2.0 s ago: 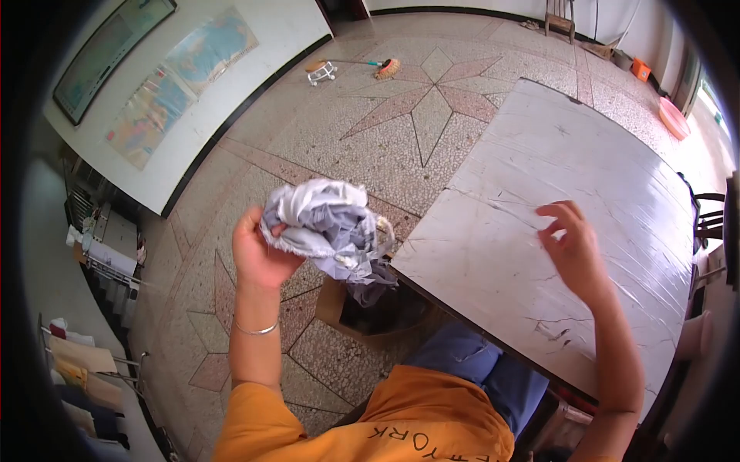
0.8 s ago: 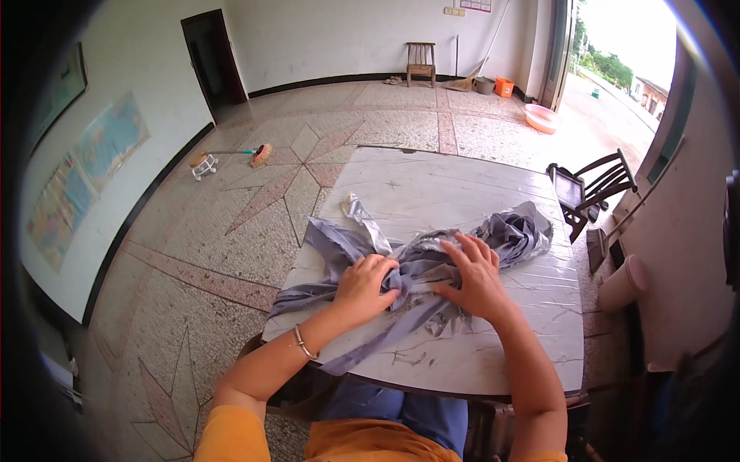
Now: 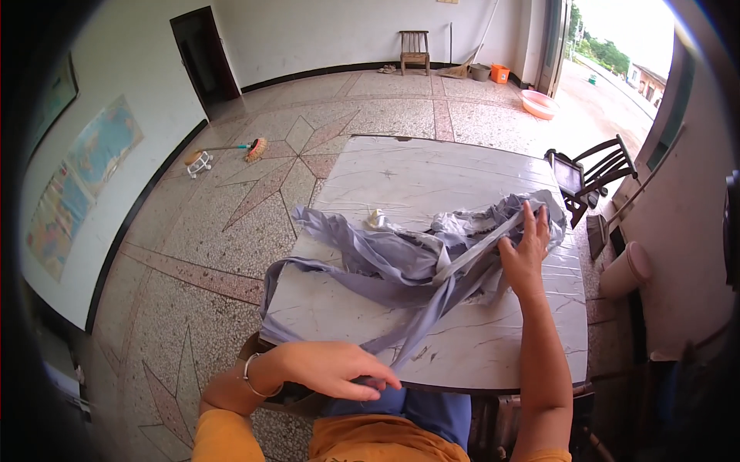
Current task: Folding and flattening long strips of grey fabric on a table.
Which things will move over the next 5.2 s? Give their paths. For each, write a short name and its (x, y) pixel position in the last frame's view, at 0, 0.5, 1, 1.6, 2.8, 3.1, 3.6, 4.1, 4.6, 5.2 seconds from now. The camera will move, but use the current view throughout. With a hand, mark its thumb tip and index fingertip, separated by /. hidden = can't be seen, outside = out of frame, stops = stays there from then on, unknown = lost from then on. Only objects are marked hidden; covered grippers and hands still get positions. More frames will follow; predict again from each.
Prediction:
light grey floral fabric strip: (486, 225) (494, 229) (508, 245) (478, 256) (514, 283) (510, 284) (525, 257) (425, 261) (400, 269) (405, 267)
bunch of plain purple-grey fabric strips: (376, 260) (370, 259) (369, 270) (320, 291) (274, 338) (270, 363) (319, 387) hidden hidden hidden
single plain purple-grey fabric strip: (425, 321) (425, 321) (425, 321) (425, 321) (459, 345) (454, 354) (471, 344) (391, 335) (371, 334) (254, 344)
left hand: (373, 398)/(394, 389) (434, 328)/(450, 308) (211, 286)/(216, 289) (246, 314)/(253, 317) (188, 358)/(192, 356) (225, 361)/(225, 358) (408, 308)/(427, 275) (267, 224)/(272, 218) (379, 361)/(392, 329) (241, 367)/(242, 362)
right hand: (506, 242)/(527, 202) (447, 271)/(446, 260) (586, 222)/(578, 224) (499, 229)/(505, 223) (588, 237)/(585, 239) (580, 228)/(571, 224) (569, 219)/(543, 209) (557, 219)/(545, 207) (499, 254)/(493, 222) (528, 235)/(531, 225)

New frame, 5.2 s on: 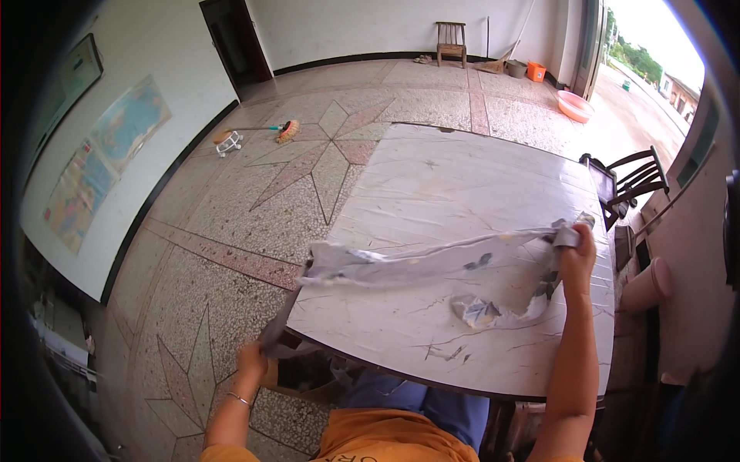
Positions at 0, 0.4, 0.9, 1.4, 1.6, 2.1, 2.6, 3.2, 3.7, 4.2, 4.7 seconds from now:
light grey floral fabric strip: (439, 261) (464, 256) (492, 241) (458, 243) (437, 242) (439, 240) (444, 276) (417, 227) (420, 243) (447, 247) (440, 283)
single plain purple-grey fabric strip: (275, 329) (287, 372) hidden hidden hidden hidden hidden hidden hidden hidden hidden
left hand: (259, 350)/(260, 345) (257, 313)/(256, 301) (376, 263)/(382, 242) (227, 234)/(230, 229) (212, 257)/(211, 252) (325, 240)/(332, 233) (407, 275)/(420, 269) (401, 302)/(412, 296) (369, 234)/(375, 233) (388, 200)/(389, 192) (422, 375)/(445, 321)
right hand: (564, 239)/(568, 230) (583, 228)/(577, 220) (589, 208)/(567, 194) (597, 193)/(591, 189) (587, 200)/(580, 193) (502, 295)/(502, 261) (532, 317)/(509, 314) (483, 248)/(466, 218) (472, 295)/(476, 294) (417, 445)/(419, 439) (515, 235)/(509, 227)

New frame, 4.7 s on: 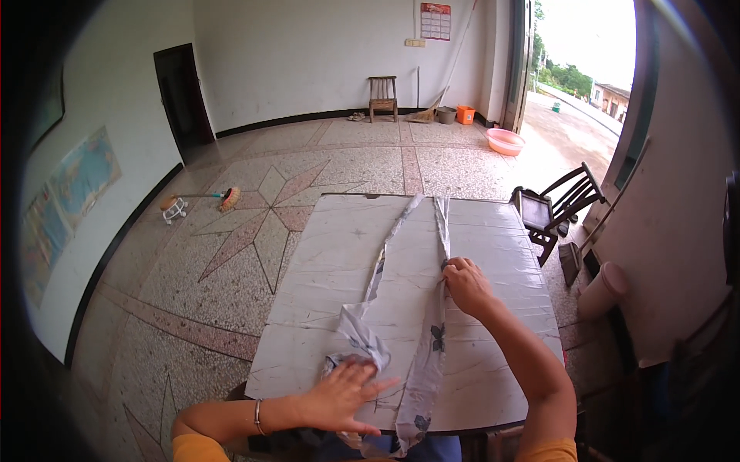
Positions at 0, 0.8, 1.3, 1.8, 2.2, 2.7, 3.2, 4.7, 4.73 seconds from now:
light grey floral fabric strip: (382, 341) (432, 314) (434, 327) (421, 343) (457, 320) (424, 206) (417, 272) (406, 297) (409, 298)
left hand: (380, 425)/(391, 375) (399, 274)/(403, 241) (350, 394)/(373, 369) (360, 279)/(360, 247) (299, 339)/(287, 309) (394, 139)/(384, 123) (391, 311)/(388, 294) (388, 320)/(406, 324) (392, 324)/(411, 329)
right hand: (450, 284)/(443, 278) (436, 320)/(421, 307) (463, 263)/(458, 257) (454, 303)/(454, 301) (486, 256)/(485, 254) (496, 274)/(494, 272) (399, 342)/(400, 337) (423, 324)/(413, 330) (422, 327)/(412, 332)

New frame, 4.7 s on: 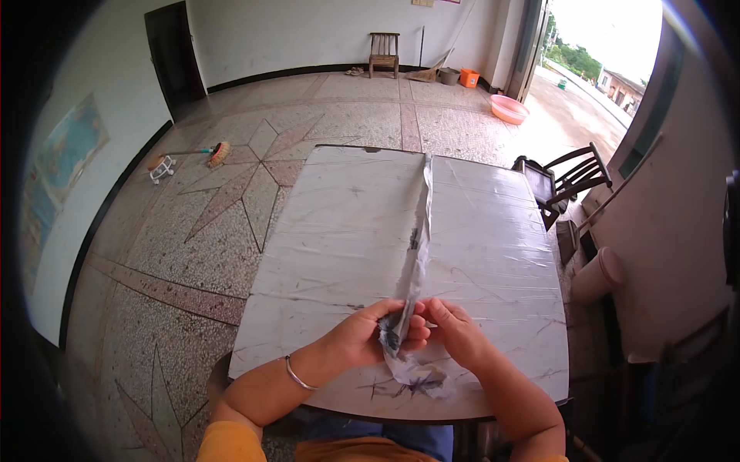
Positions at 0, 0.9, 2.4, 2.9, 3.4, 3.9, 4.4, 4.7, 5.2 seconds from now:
light grey floral fabric strip: (414, 268) (457, 266) (450, 271) (448, 255) (416, 256) (442, 242) (415, 233) (418, 228) (416, 243)
left hand: (394, 298)/(415, 304) (404, 308)/(410, 316) (417, 339)/(426, 341) (424, 363)/(438, 338) (427, 374)/(450, 348) (429, 374)/(447, 338) (432, 375)/(437, 332) (424, 370)/(434, 332) (430, 372)/(431, 326)
right hand: (427, 302)/(414, 307) (467, 274)/(464, 267) (450, 284)/(451, 262) (461, 266)/(459, 245) (406, 218)/(415, 200) (434, 177)/(437, 174) (425, 208)/(420, 197) (418, 257)/(413, 244) (397, 178)/(407, 162)

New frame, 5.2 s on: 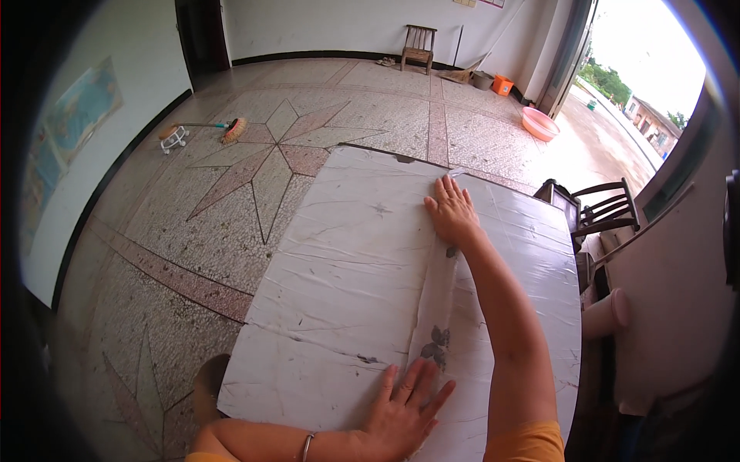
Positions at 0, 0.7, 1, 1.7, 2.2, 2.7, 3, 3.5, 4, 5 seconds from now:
light grey floral fabric strip: (439, 283) (440, 290) (427, 308) (436, 331) (438, 328) (439, 325) stops
left hand: (433, 425)/(443, 382) (435, 402)/(437, 359) (428, 406)/(438, 362) (388, 458)/(404, 444) (405, 416)/(413, 408) (394, 439)/(409, 419) (395, 430)/(409, 415) (397, 430)/(401, 419) (399, 435)/(398, 424) (402, 421)/(394, 416)
right hand: (426, 198)/(439, 179) (451, 273)/(448, 259) (429, 318)/(436, 281) (433, 362)/(431, 335) (411, 445)/(413, 432) (414, 438)/(423, 432) (417, 438)/(426, 433) (416, 442)/(419, 429) (417, 438)/(425, 430) (419, 425)/(431, 423)

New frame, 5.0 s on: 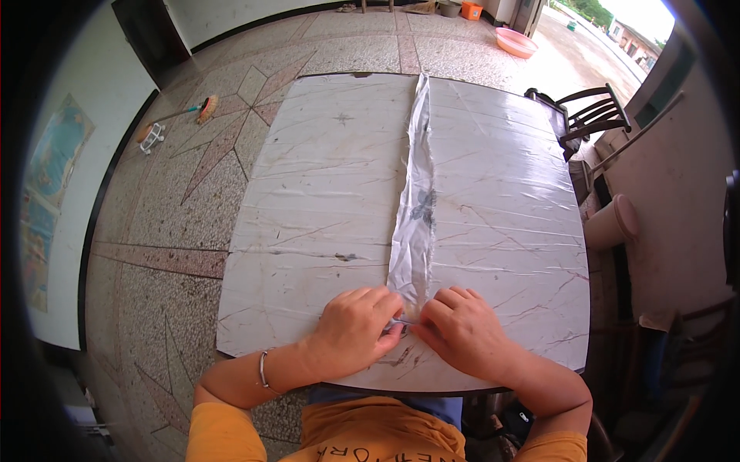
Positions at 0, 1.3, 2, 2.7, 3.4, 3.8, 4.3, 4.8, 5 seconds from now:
left hand: (399, 327)/(390, 321) (397, 328)/(396, 317) (398, 317)/(397, 309) (397, 308)/(396, 300) stops
right hand: (419, 330)/(432, 326) (422, 329)/(424, 319) (422, 318)/(425, 309) (422, 310)/(428, 303) (425, 306)/(431, 301) (425, 317)/(424, 307) (423, 307)/(426, 300) stops

